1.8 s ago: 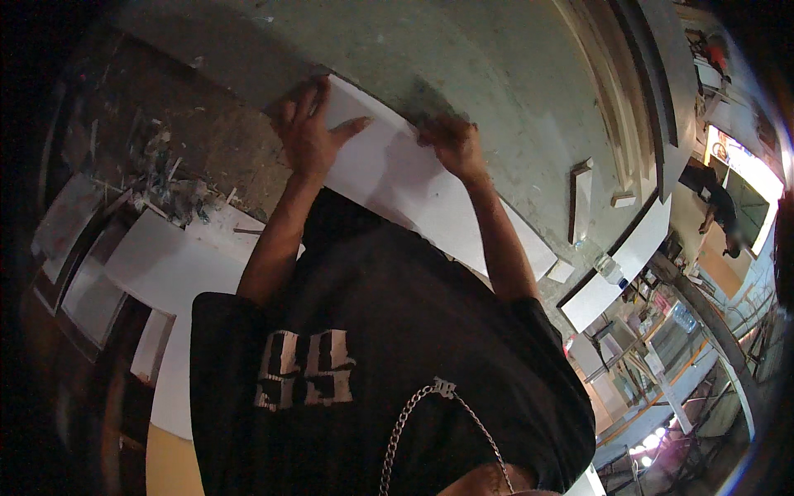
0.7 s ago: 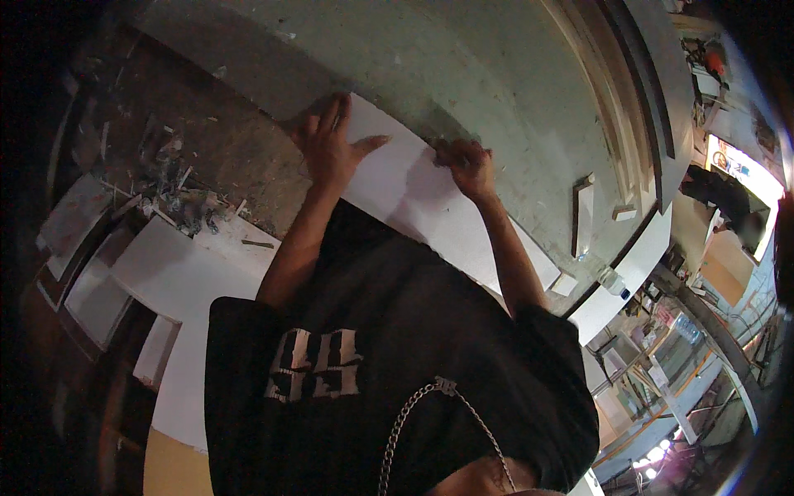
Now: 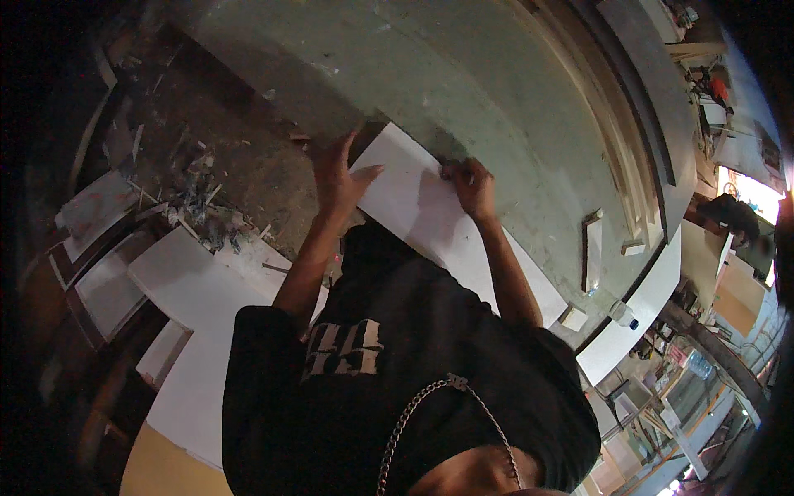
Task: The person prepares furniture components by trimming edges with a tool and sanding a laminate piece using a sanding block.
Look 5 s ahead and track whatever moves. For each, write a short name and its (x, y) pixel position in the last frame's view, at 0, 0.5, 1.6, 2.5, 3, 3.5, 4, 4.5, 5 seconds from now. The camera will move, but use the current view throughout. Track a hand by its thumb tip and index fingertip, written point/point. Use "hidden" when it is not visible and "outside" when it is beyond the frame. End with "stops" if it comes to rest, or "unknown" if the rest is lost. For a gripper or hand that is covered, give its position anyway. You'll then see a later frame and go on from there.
long white laminate board: (447, 226) (450, 228) (444, 228) (447, 227) (448, 225) (444, 231) (447, 223) (457, 243) (467, 238)
small dark edge trimmer: (449, 171) (442, 167) (403, 128) (408, 137) (399, 116) (390, 140) (447, 110) (541, 222) (541, 222)
left hand: (381, 169)/(353, 129) (393, 158)/(376, 131) (394, 163)/(384, 138) (394, 161)/(383, 140) (394, 159)/(384, 139) (394, 157)/(368, 129) (395, 149)/(364, 113) (357, 130)/(349, 129) (353, 114)/(344, 112)
right hand: (451, 171)/(451, 169) (441, 171)/(441, 164) (405, 133)/(416, 133) (406, 132)/(411, 132) (399, 111)/(405, 114) (393, 135)/(393, 131) (451, 103)/(449, 105) (541, 269)/(554, 272) (533, 311)/(536, 322)

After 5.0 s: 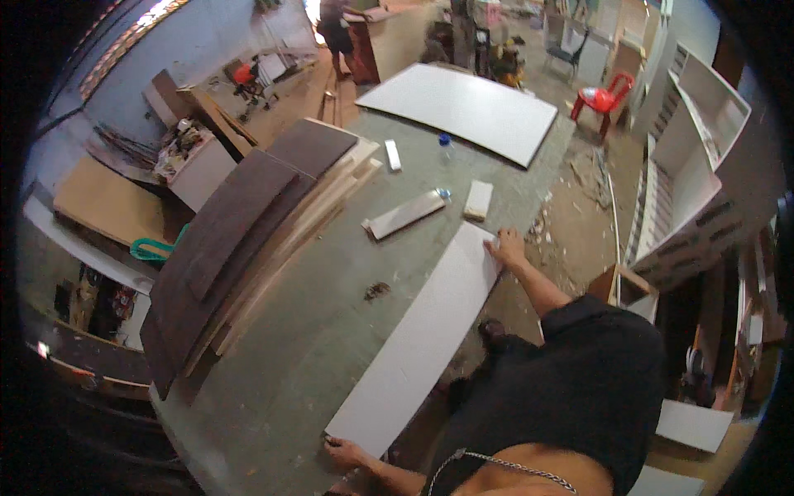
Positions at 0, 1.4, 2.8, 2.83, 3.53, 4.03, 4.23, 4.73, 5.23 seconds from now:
long white laminate board: (419, 341) (516, 266) (510, 154) (508, 151) (461, 119) stops
left hand: (325, 438)/(327, 441) (337, 297)/(340, 302) (439, 115)/(423, 111) (439, 114)/(423, 110) (535, 256)/(526, 255) (539, 270)/(531, 275) (527, 312)/(521, 318) (454, 433)/(430, 452) (316, 424)/(299, 426)
right hand: (486, 244)/(499, 233) (609, 217)/(600, 224) (587, 192)/(582, 195) (584, 189)/(578, 192) (528, 166)/(534, 174) (556, 247)/(561, 251) (530, 269)/(533, 270) (411, 262)/(415, 257) (296, 180)/(302, 171)

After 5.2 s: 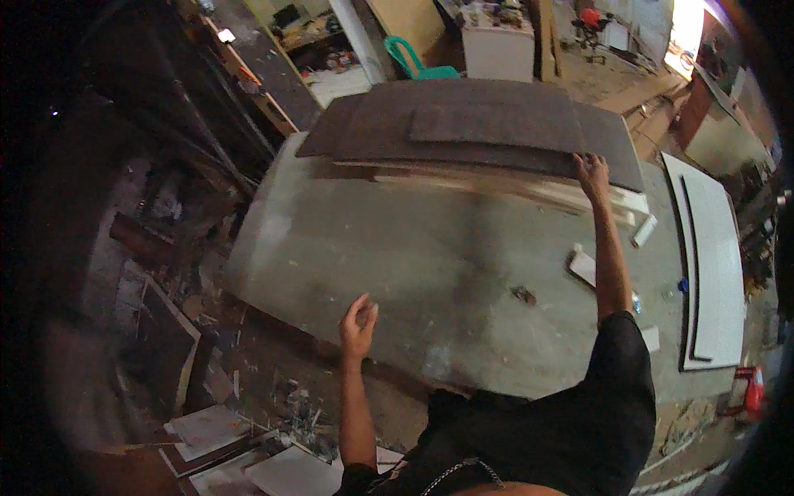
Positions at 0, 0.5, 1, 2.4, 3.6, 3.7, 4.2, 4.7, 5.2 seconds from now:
small dark brown laminate board: (496, 126) (495, 125) (482, 136) (481, 355) (471, 363) (470, 357) (444, 372) (439, 374) (448, 369)
white sanding block with red sandpaper: (586, 268) (586, 268) (586, 268) (586, 268) (499, 440) (496, 432) (508, 426) (502, 416) (501, 423)
left hand: (377, 311)/(365, 296) (420, 157)/(401, 142) (419, 145)/(395, 131) (459, 361)/(458, 336) (509, 417)/(507, 410) (508, 414)/(504, 408) (510, 405)/(498, 404) (511, 404)/(499, 399) (514, 398)/(503, 392)
right hand: (574, 156)/(584, 154) (582, 150)/(595, 156) (577, 171)/(587, 174) (584, 335)/(601, 326) (492, 455)/(496, 441) (490, 446)/(495, 432) (491, 450)/(509, 432) (493, 434)/(512, 420) (495, 440)/(510, 424)

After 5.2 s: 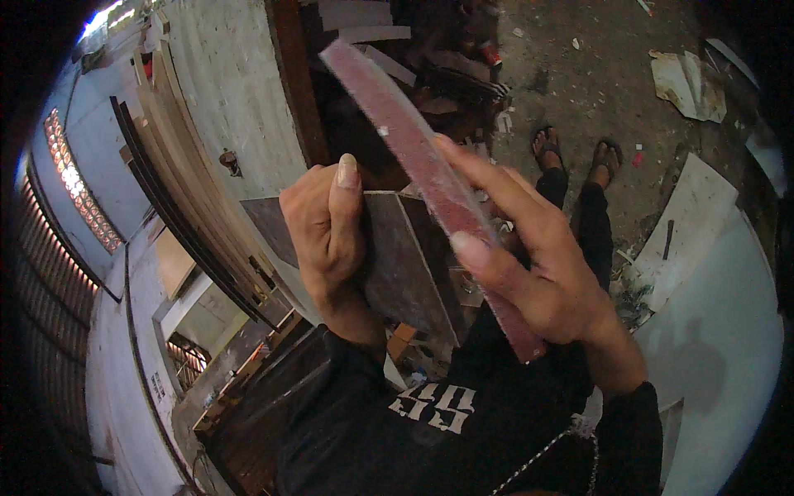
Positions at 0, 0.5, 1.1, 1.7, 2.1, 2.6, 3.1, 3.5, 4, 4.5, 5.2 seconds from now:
small dark brown laminate board: (385, 254) (349, 220) (309, 175) (314, 167) (312, 170) (314, 171) (314, 178) (318, 179) (318, 178) (315, 180) (312, 171)
white sanding block with red sandpaper: (440, 186) (542, 165) (424, 194) (389, 113) (357, 98) (384, 130) (354, 124) (345, 100) (372, 32) (392, 83) (373, 29)
left hand: (340, 172)/(348, 192) (299, 113)/(294, 109) (274, 57)/(274, 65) (271, 49)/(269, 70) (281, 52)/(266, 82) (278, 54)/(264, 87) (287, 54)/(265, 86) (290, 56)/(268, 85) (289, 56)/(265, 84) (284, 59)/(262, 88) (283, 53)/(260, 82)
right hand: (463, 245)/(453, 146) (543, 185)/(536, 132) (428, 255)/(457, 166) (395, 183)/(435, 86) (376, 142)/(396, 51) (392, 203)/(421, 99) (388, 159)/(405, 71) (375, 114)/(405, 23) (382, 20)/outside (373, 52)/outside (355, 5)/outside

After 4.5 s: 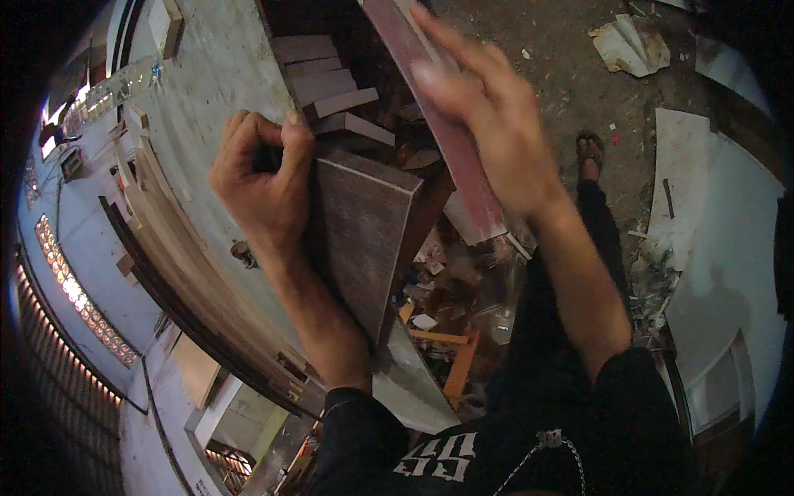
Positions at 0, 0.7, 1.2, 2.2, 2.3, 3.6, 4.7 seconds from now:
small dark brown laminate board: (356, 242) (350, 233) (343, 233) (397, 298) (401, 312) (395, 285) (394, 276)
white sanding block with red sandpaper: (437, 112) (396, 65) (443, 100) (621, 105) (610, 108) (513, 175) (457, 166)
left hand: (296, 120)/(278, 153) (294, 112)/(274, 148) (290, 116)/(272, 147) (311, 225)/(277, 190) (398, 264)/(382, 233) (383, 171)/(381, 127) (362, 150)/(331, 157)
right hand: (408, 85)/(413, 31) (375, 44)/(395, 7) (425, 78)/(429, 20) (659, 97)/(579, 72) (654, 95)/(574, 73) (553, 233)/(525, 135) (485, 205)/(471, 115)

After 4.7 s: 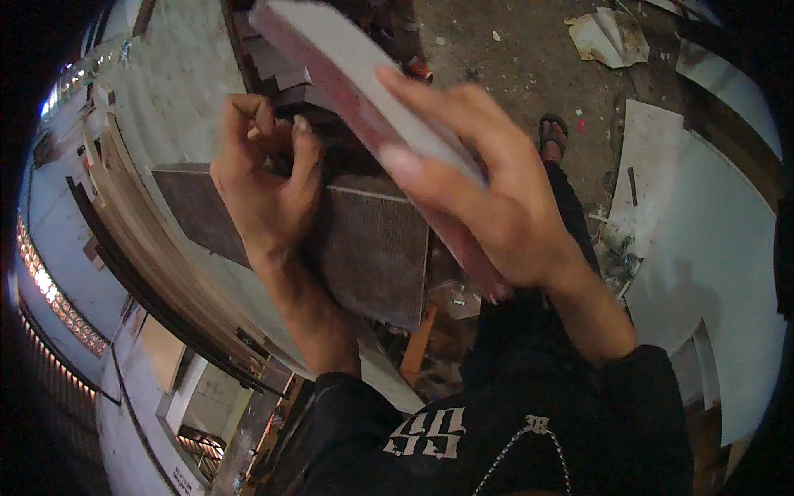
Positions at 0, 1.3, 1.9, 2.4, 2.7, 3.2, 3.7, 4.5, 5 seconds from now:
small dark brown laminate board: (329, 242) (243, 159) (250, 146) (257, 143) (275, 144) (276, 147) (272, 151) (273, 152) (279, 157)
white sanding block with red sandpaper: (385, 130) (556, 152) (310, 38) (318, 75) (354, 43) (379, 58) (319, 45) (324, 48) (314, 52)
left hand: (302, 118)/(271, 125) (186, 52)/(187, 14) (198, 59)/(188, 19) (201, 55)/(163, 31) (219, 50)/(170, 22) (222, 51)/(167, 26) (224, 49)/(178, 20) (224, 44)/(187, 13) (227, 44)/(188, 13)
right hand: (407, 166)/(406, 82) (573, 175)/(567, 130) (321, 51)/(321, 6) (351, 123)/(342, 58) (367, 78)/(361, 12) (378, 97)/(375, 31) (334, 82)/(334, 5) (339, 82)/(332, 14) (323, 90)/(320, 29)

